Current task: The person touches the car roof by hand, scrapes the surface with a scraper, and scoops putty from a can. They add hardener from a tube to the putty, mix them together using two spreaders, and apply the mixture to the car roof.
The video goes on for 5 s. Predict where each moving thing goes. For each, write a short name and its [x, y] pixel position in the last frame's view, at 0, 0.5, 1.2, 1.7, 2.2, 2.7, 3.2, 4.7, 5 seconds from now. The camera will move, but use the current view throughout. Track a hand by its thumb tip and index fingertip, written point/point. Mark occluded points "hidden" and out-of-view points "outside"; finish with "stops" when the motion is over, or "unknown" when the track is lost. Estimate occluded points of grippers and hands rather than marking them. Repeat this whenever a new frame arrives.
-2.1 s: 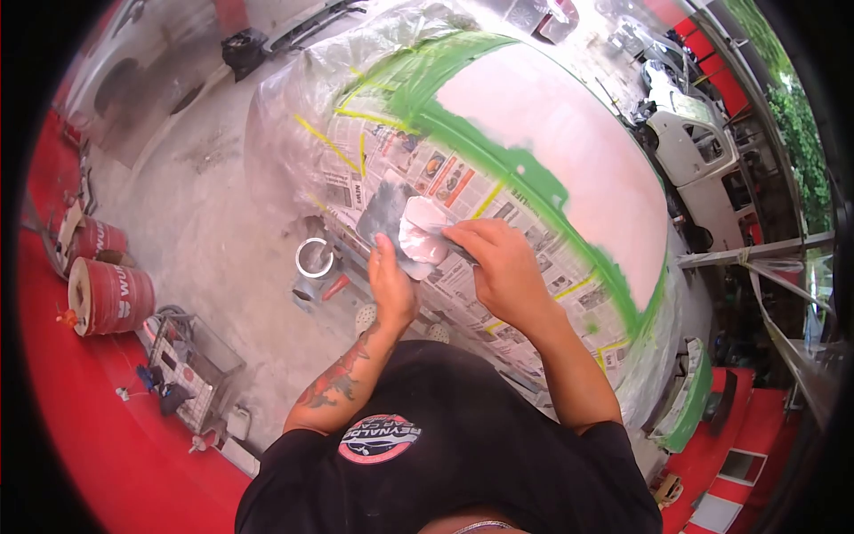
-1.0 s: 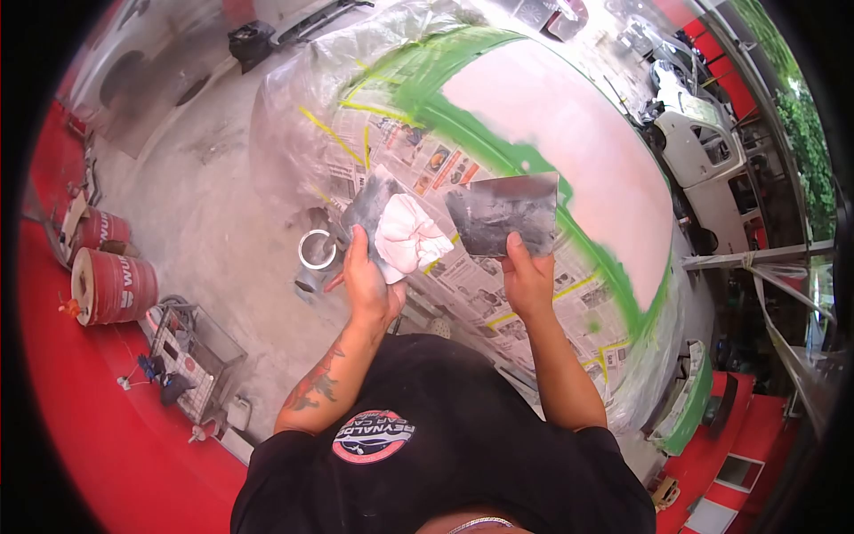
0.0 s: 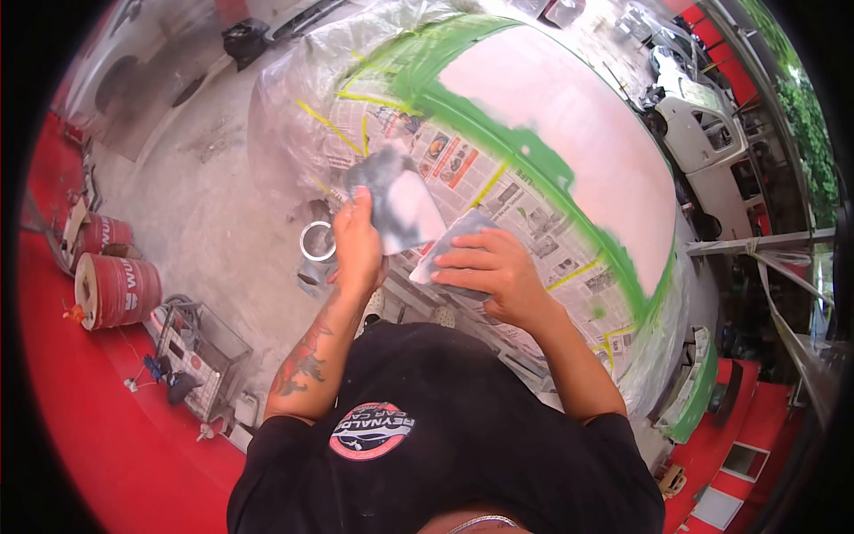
metal putty spreader: [395, 200] [414, 216] [404, 207] [414, 209] [415, 208] [409, 207] [419, 218] [397, 193] [433, 225]
metal putty spreader: [456, 250] [475, 228] [469, 210] [455, 212] [430, 203] [423, 208] [470, 225] [481, 260] [477, 230]
left hand: [364, 184]/[388, 189] [377, 209]/[407, 200] [389, 219]/[418, 212] [403, 220]/[425, 210] [412, 221]/[425, 210] [392, 213]/[413, 197] [388, 215]/[420, 202] [363, 192]/[391, 180] [394, 213]/[426, 206]
right hand: [482, 288]/[443, 285] [498, 254]/[475, 222] [489, 247]/[473, 214] [480, 246]/[453, 219] [457, 230]/[441, 208] [456, 233]/[431, 210] [488, 246]/[459, 213] [490, 294]/[464, 277] [484, 263]/[467, 228]

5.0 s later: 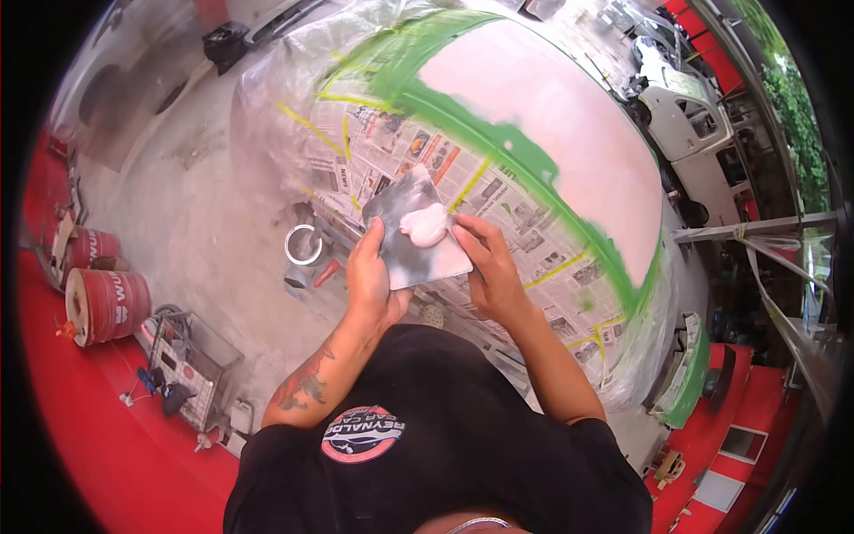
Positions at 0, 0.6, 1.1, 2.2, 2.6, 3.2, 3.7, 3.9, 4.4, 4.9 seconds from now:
metal putty spreader: [415, 230] [389, 215] [360, 238] [362, 337] [396, 304] [537, 244] [554, 193] [554, 189] [530, 214] [527, 248]
metal putty spreader: [460, 234] [478, 238] [522, 282] [525, 219] [527, 220] [552, 188] [580, 176] [587, 169] [566, 180] [565, 185]
left hand: [375, 220]/[407, 211] [349, 217]/[370, 203] [325, 234]/[346, 227] [350, 338]/[347, 326] [382, 305]/[378, 292] [531, 261]/[523, 244] [554, 201]/[545, 191] [552, 202]/[541, 189] [535, 231]/[518, 217] [534, 267]/[517, 256]
right hand: [469, 267]/[450, 233] [494, 266]/[479, 233] [530, 286]/[533, 269] [533, 224]/[519, 211] [536, 225]/[524, 212] [559, 188]/[552, 178] [590, 182]/[582, 190] [596, 171]/[590, 180] [580, 181]/[572, 190] [581, 183]/[574, 199]

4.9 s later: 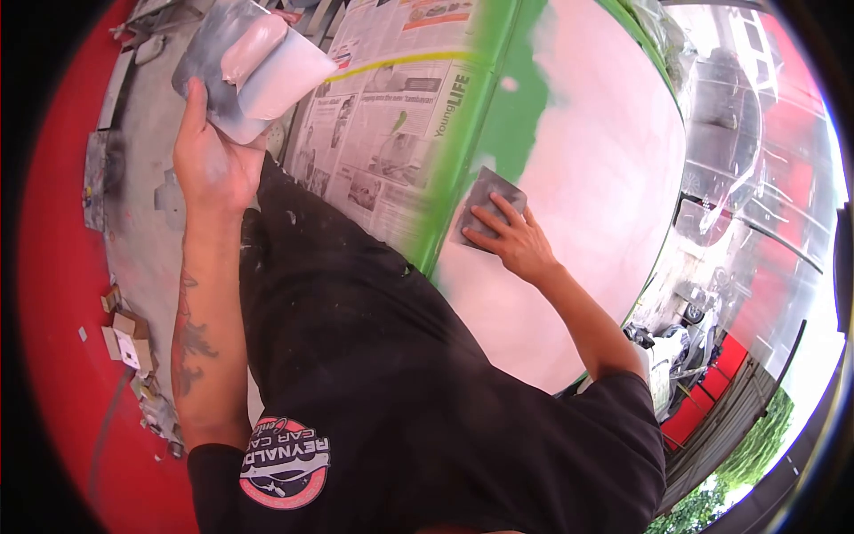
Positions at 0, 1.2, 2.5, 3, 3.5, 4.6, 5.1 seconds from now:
metal putty spreader: [251, 67] [225, 79] [202, 98] [185, 112] [179, 128] [183, 115] [184, 122]
metal putty spreader: [487, 210] [480, 225] [491, 200] [542, 227] [504, 157] [550, 205] [474, 243]
left hand: [194, 78]/[228, 52] [166, 98]/[199, 71] [151, 117]/[180, 92] [139, 135]/[165, 106] [135, 153]/[160, 125] [136, 141]/[162, 114] [140, 148]/[166, 122]
right hand: [504, 241]/[469, 232] [491, 254]/[462, 248] [510, 229]/[473, 220] [555, 253]/[524, 242] [523, 180]/[487, 172] [566, 230]/[535, 216] [485, 273]/[450, 266]

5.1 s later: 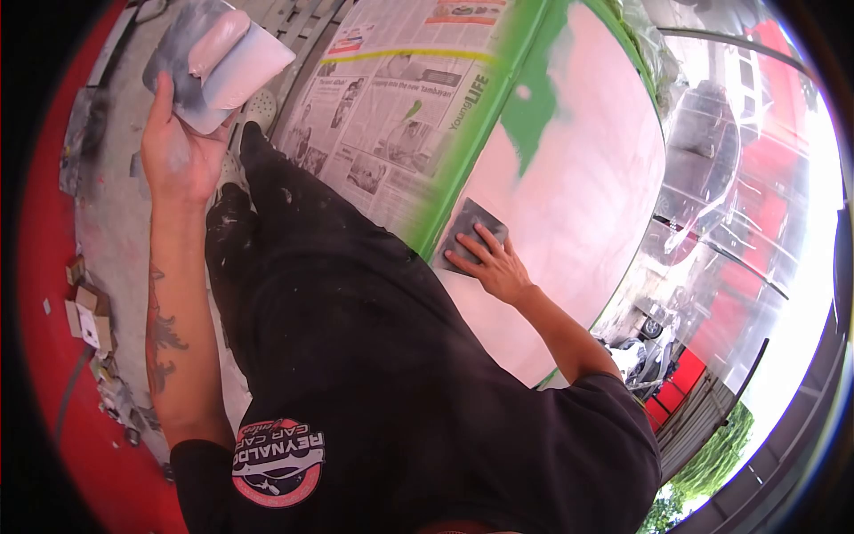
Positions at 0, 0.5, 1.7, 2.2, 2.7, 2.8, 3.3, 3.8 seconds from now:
metal putty spreader: [471, 236] [480, 242] [518, 258] [481, 217] [476, 216] [480, 219] [528, 250] [519, 195]
right hand: [479, 267]/[447, 256] [489, 271]/[459, 263] [520, 283]/[496, 275] [489, 246]/[460, 236] [482, 247]/[454, 236] [486, 251]/[457, 239] [534, 275]/[507, 264] [527, 225]/[503, 199]

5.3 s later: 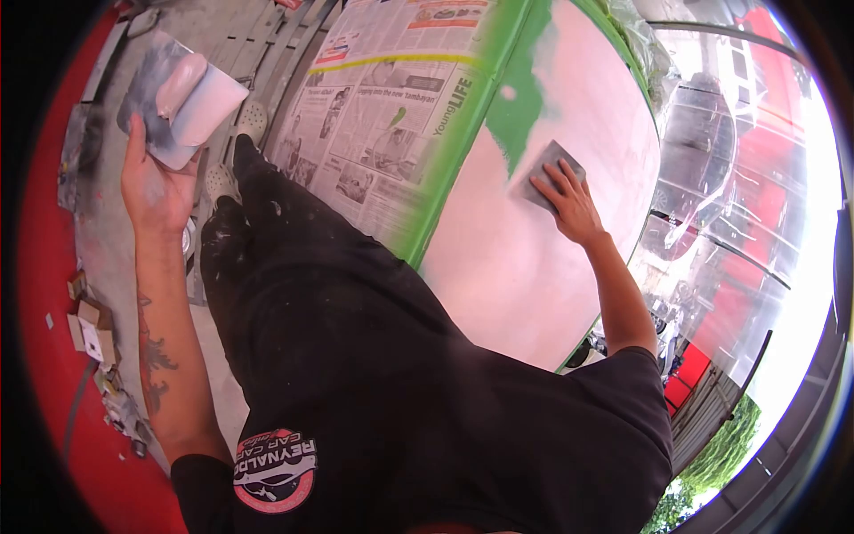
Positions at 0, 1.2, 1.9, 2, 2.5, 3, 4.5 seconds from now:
metal putty spreader: hidden [187, 89] [173, 105] [172, 103] [195, 80] [468, 97] [163, 59]
metal putty spreader: [551, 178] [525, 175] [530, 115] [525, 102] [555, 160] [563, 166] [480, 319]
right hand: [558, 205]/[534, 180] [543, 203]/[506, 184] [543, 137]/[515, 117] [534, 125]/[509, 104] [571, 182]/[543, 172] [556, 196]/[580, 152] [487, 327]/[473, 310]

